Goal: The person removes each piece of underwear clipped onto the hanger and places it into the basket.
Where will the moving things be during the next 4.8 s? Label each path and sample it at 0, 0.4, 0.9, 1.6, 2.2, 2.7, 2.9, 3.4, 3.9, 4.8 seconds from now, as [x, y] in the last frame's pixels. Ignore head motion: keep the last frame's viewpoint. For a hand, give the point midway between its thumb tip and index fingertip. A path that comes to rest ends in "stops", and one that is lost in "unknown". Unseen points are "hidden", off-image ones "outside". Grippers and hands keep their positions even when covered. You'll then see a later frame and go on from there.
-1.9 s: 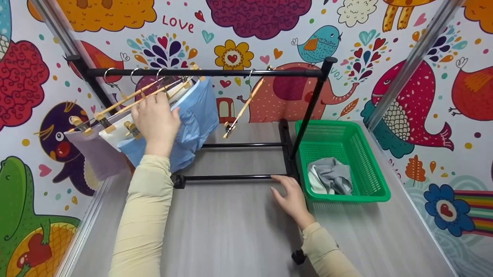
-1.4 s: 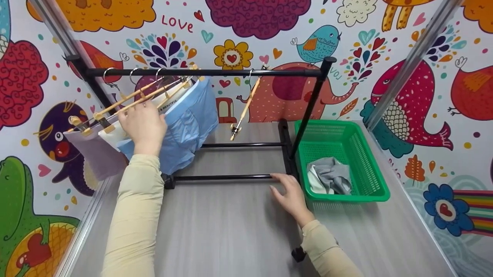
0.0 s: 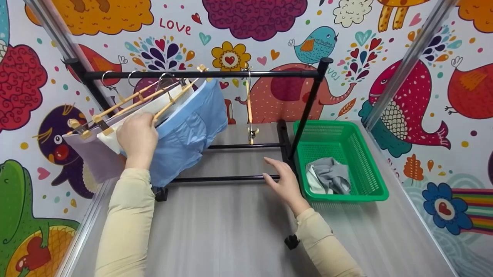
light blue underwear: [186, 132] [194, 143] [214, 158] [235, 175] [241, 183] [243, 185] [243, 186] [243, 186] [244, 187] [245, 190]
wooden clip hanger: [171, 102] [185, 115] [207, 136] [234, 161] [242, 175] [246, 177] [246, 178] [247, 178] stops
left hand: [153, 124] [163, 134] [187, 151] [214, 173] [222, 183] [225, 185] [225, 184] [226, 184] [228, 184] [230, 185]
right hand: [264, 170] [266, 167] [270, 170] [280, 165] [284, 167] [287, 171] [288, 172] [289, 173] stops

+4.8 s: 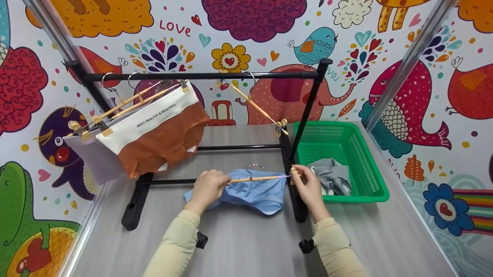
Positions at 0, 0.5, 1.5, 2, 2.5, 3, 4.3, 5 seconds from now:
wooden clip hanger: [251, 179] [253, 182] [256, 183] [257, 186] [261, 184] [264, 184] [261, 181] [261, 178]
left hand: [231, 186] [233, 187] [235, 188] [237, 191] [234, 181] [227, 181] [225, 178] [224, 175]
right hand: [293, 173] [286, 172] [262, 188] [265, 189] [269, 188] [272, 189] [270, 185] [269, 183]

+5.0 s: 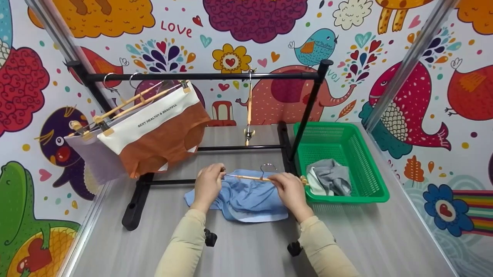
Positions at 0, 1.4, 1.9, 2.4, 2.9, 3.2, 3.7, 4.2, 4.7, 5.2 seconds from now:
wooden clip hanger: [261, 178] [260, 183] [256, 185] [255, 186] [254, 185] [254, 186] [251, 186] [242, 184] [229, 183] [223, 187]
left hand: [225, 175] [228, 180] [240, 182] [248, 187] [246, 189] [245, 190] [241, 190] [231, 188] [218, 191] [214, 195]
right hand: [270, 183] [269, 187] [265, 189] [263, 189] [262, 189] [262, 189] [259, 189] [256, 192] [255, 198] [254, 204]

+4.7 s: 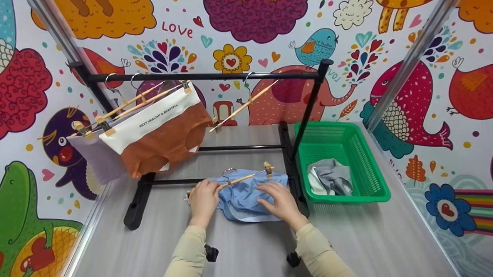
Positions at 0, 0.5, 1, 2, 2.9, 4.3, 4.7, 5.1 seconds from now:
light blue underwear: [243, 198] [243, 198] [243, 198] [243, 198] [243, 196] [280, 185] [319, 167] [334, 164]
wooden clip hanger: [230, 183] [224, 186] [219, 190] [218, 191] [218, 193] [215, 194] stops
left hand: [219, 190] [215, 195] [212, 198] [210, 200] [210, 201] [207, 204] stops
right hand: [256, 198] [255, 204] [255, 210] [260, 213] [262, 219] [300, 172] [344, 160] [364, 162]

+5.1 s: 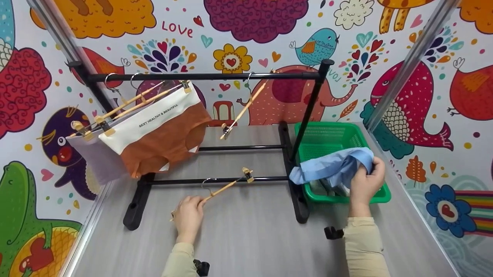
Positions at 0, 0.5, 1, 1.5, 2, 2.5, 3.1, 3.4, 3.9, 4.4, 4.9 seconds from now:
light blue underwear: [335, 165] [345, 172] [343, 176] [339, 180] stops
wooden clip hanger: [212, 195] [209, 196] [207, 194] [205, 191] [201, 182] [197, 169] [196, 149] [196, 142] [197, 132] [199, 125] [199, 111]
left hand: [204, 205] [202, 205] [199, 204] [197, 201] [192, 192] [187, 179] [186, 158] [186, 152] [187, 142] [189, 134] [190, 121]
right hand: [364, 163] [370, 163] [366, 167] [352, 167] [347, 177] [353, 177] [339, 178] [327, 182] [309, 184] [300, 184] [293, 185]

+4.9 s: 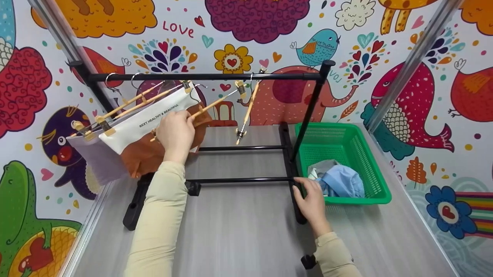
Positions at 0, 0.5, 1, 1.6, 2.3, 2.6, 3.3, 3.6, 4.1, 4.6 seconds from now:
wooden clip hanger: [200, 112] [203, 101] [206, 100] [214, 102] [214, 109] stops
orange underwear with white waistband: [150, 137] [150, 137] [150, 137] [150, 137] [150, 137] [150, 137] [150, 137] [150, 137] [150, 137] [170, 135]
left hand: [191, 121] [193, 111] [198, 109] [203, 113] [180, 108] [159, 107] [141, 110] [142, 111] [141, 115] [134, 118]
right hand: [294, 185] [282, 188] [277, 190] [273, 184] [263, 182] [258, 185] [248, 196] [245, 199] [239, 200] [241, 198]

